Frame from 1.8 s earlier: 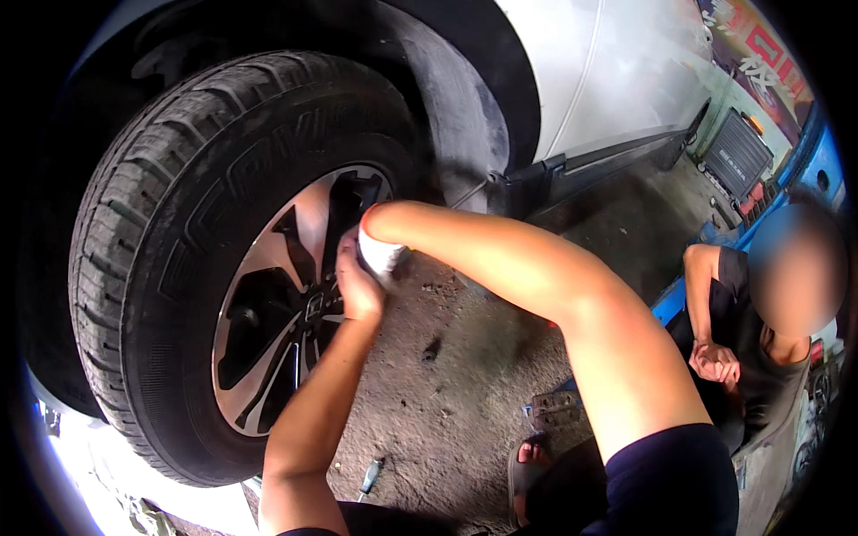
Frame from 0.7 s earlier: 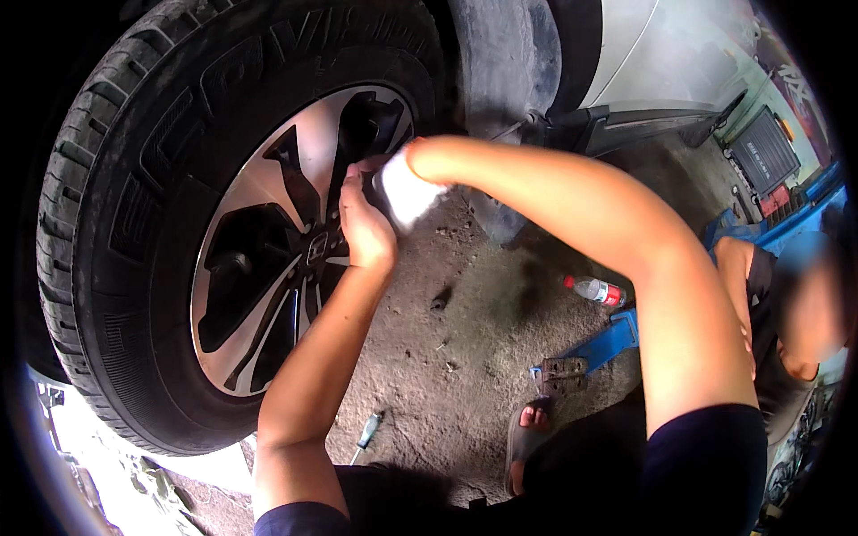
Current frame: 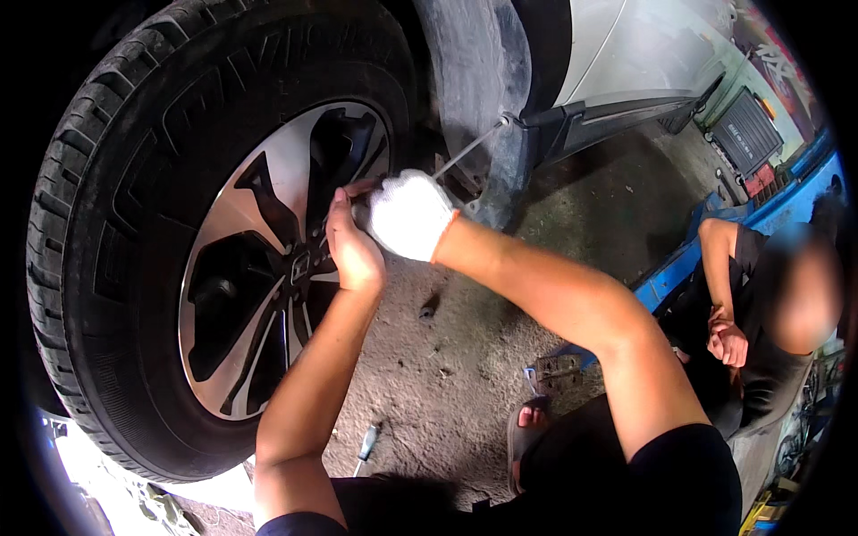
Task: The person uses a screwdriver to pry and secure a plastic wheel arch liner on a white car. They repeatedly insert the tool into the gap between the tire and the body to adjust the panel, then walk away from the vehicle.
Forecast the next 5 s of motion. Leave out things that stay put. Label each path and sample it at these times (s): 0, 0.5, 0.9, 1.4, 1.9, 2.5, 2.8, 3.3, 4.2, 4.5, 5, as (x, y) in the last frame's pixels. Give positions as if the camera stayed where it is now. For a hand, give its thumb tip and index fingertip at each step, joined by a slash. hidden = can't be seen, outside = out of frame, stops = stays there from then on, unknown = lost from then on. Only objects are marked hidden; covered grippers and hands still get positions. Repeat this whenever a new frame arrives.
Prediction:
green and yellow screwdriver: (432, 180) (435, 174) (423, 175) (429, 178) (413, 260) (492, 396) stops
dark plastic mud flap: (507, 177) (507, 177) (507, 177) (507, 177) (507, 177) (507, 195) (523, 173) (502, 173) (494, 171) (490, 166) (496, 163)
left hand: (333, 191)/(369, 178) (340, 192)/(363, 182) (347, 198)/(358, 173) (357, 205)/(359, 164) (369, 278)/(387, 279) (452, 215)/(473, 213) (458, 180)/(466, 184) (453, 184)/(471, 182) (447, 182)/(472, 173) stops
right hand: (374, 224)/(378, 215) (381, 223)/(384, 216) (382, 221)/(387, 214) (381, 214)/(385, 212) (381, 312)/(380, 305) (530, 262)/(536, 249) (546, 222)/(567, 197) (513, 170)/(538, 174) (515, 161)/(537, 176) (518, 155)/(539, 172) (522, 167)/(543, 181)

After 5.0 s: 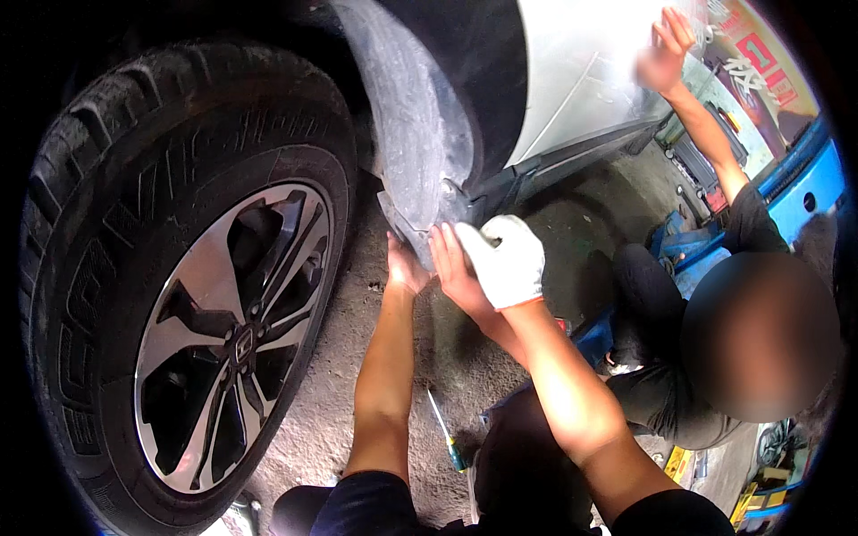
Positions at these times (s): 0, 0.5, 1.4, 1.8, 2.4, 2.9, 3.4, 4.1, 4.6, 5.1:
green and yellow screwdriver: (449, 440) (449, 440) (444, 430) (335, 342) (356, 273) (357, 265) (363, 263) (341, 269) (346, 254) (340, 241)
left hand: (389, 231)/(421, 222) (379, 256)/(403, 252) (369, 400)/(363, 391) (319, 335)/(337, 362) (320, 296)/(320, 285) (319, 291)/(323, 280) (321, 292)/(325, 281) (316, 288)/(303, 263) (266, 258)/(286, 219) (260, 266)/(268, 224)
right hand: (463, 230)/(486, 244) (386, 402)/(393, 379) (453, 441)/(454, 435) (321, 343)/(330, 318) (332, 273)/(339, 255) (333, 269)/(338, 253) (335, 272)/(340, 256) (346, 293)/(359, 253) (304, 265)/(305, 253) (297, 280)/(295, 271)

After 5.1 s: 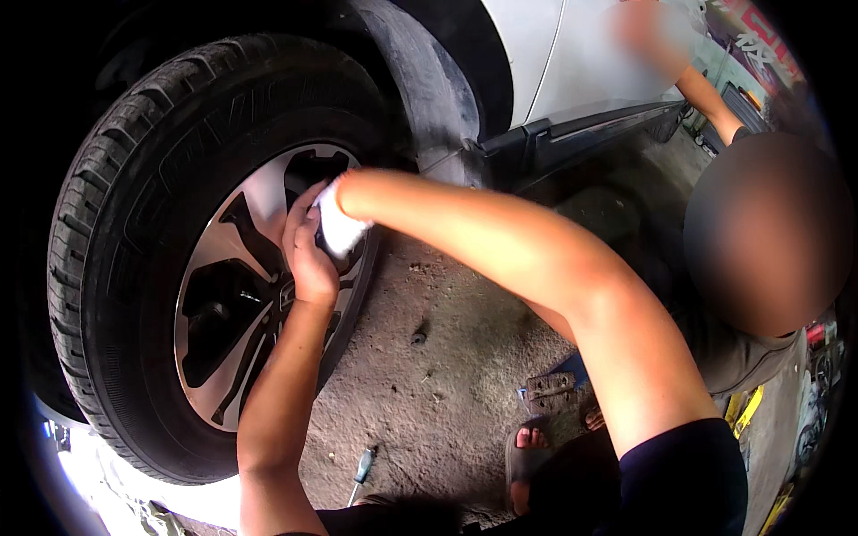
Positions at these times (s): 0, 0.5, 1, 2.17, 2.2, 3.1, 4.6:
green and yellow screwdriver: (382, 196) (389, 195) (394, 203) (394, 204) (393, 204) (413, 202) (402, 216)
left hand: (311, 214)/(320, 185) (303, 214)/(321, 189) (312, 212)/(334, 194) (304, 212)/(330, 199) (302, 212)/(328, 198) (322, 230)/(349, 208) (321, 248)/(333, 219)
right hand: (344, 240)/(342, 235) (344, 244)/(350, 239) (342, 248)/(348, 242) (332, 236)/(342, 235) (333, 239)/(343, 237) (356, 248)/(352, 245) (363, 267)/(367, 262)

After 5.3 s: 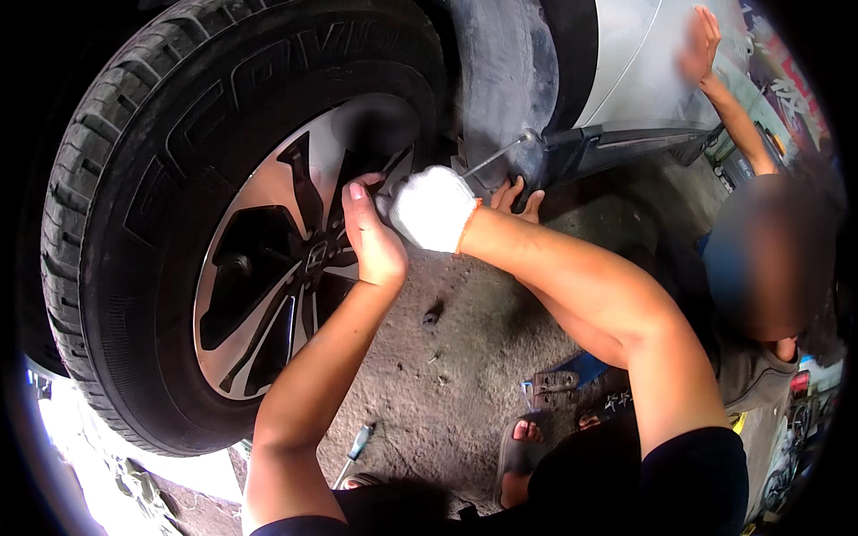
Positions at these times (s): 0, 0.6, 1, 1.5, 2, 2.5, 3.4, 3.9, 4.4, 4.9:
green and yellow screwdriver: (453, 184) (456, 184) (455, 251) (471, 361) (490, 353) (486, 327) (468, 333) (482, 317) (481, 316) (468, 340)
left hand: (349, 187)/(378, 177) (366, 196)/(386, 182) (341, 239)/(379, 245) (421, 379)/(431, 361) (439, 369)/(444, 350) (414, 318)/(418, 316) (411, 288)/(418, 278) (410, 287)/(418, 271) (409, 289)/(417, 267) (421, 286)/(438, 278)
right hand: (403, 224)/(402, 211) (403, 229)/(411, 222) (411, 299)/(404, 287) (454, 383)/(462, 351) (482, 328)/(487, 334) (489, 338)/(494, 322) (483, 368)/(481, 347) (498, 344)/(499, 323) (498, 345)/(499, 324) (482, 374)/(473, 370)

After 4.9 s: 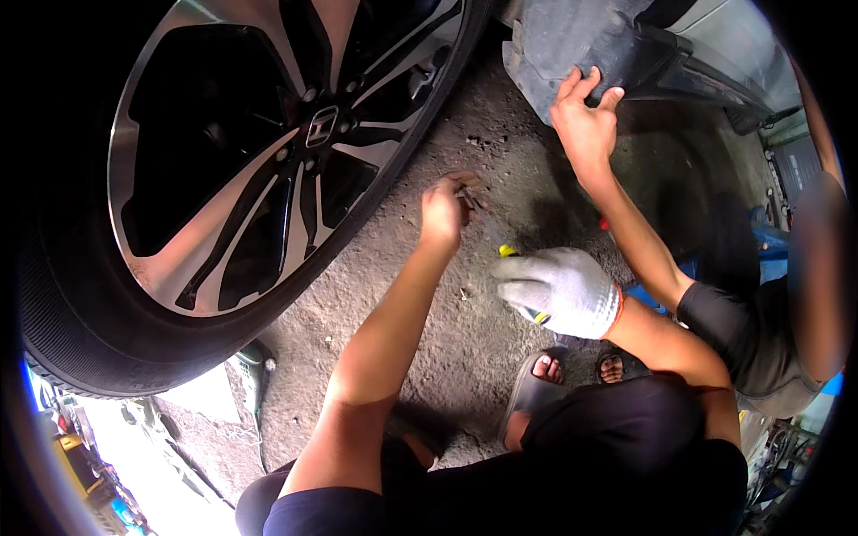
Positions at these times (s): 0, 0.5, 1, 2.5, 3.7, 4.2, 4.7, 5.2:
green and yellow screwdriver: (507, 252) (475, 211) hidden (479, 119) (471, 122) (467, 122) (464, 115) (474, 119)
small screw: (463, 196) hidden hidden (548, 83) stops
left hand: (451, 180)/(472, 173) (533, 113)/(533, 115) (541, 91)/(543, 95) (452, 97)/(439, 110) (436, 146)/(431, 140) (428, 131)/(425, 129) (432, 131)/(422, 116) (450, 140)/(444, 120)
right hand: (518, 297)/(508, 291) (472, 221)/(471, 216) (460, 182)/(465, 180) (434, 146)/(436, 145) (453, 137)/(450, 132) (453, 130)/(451, 123) (453, 120)/(453, 114) (506, 254)/(505, 236)

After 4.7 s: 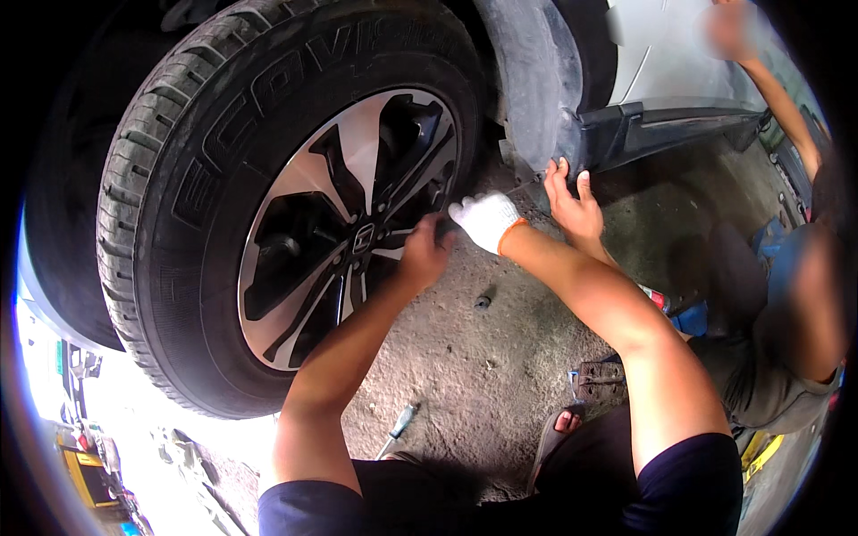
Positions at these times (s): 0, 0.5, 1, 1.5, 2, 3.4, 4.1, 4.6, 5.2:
left hand: (451, 230)/(442, 218) (465, 237)/(459, 221) (438, 217)/(444, 221) (429, 214)/(439, 216) (420, 211)/(433, 221) (461, 216)/(461, 212) (456, 214)/(458, 217) (448, 213)/(453, 212) (444, 215)/(453, 223)
right hand: (466, 220)/(466, 214) (503, 324)/(502, 310) (535, 430)/(534, 398) (532, 441)/(523, 405) (522, 437)/(506, 406) (544, 442)/(530, 403) (542, 442)/(526, 414) (533, 438)/(517, 413) (513, 431)/(494, 395)

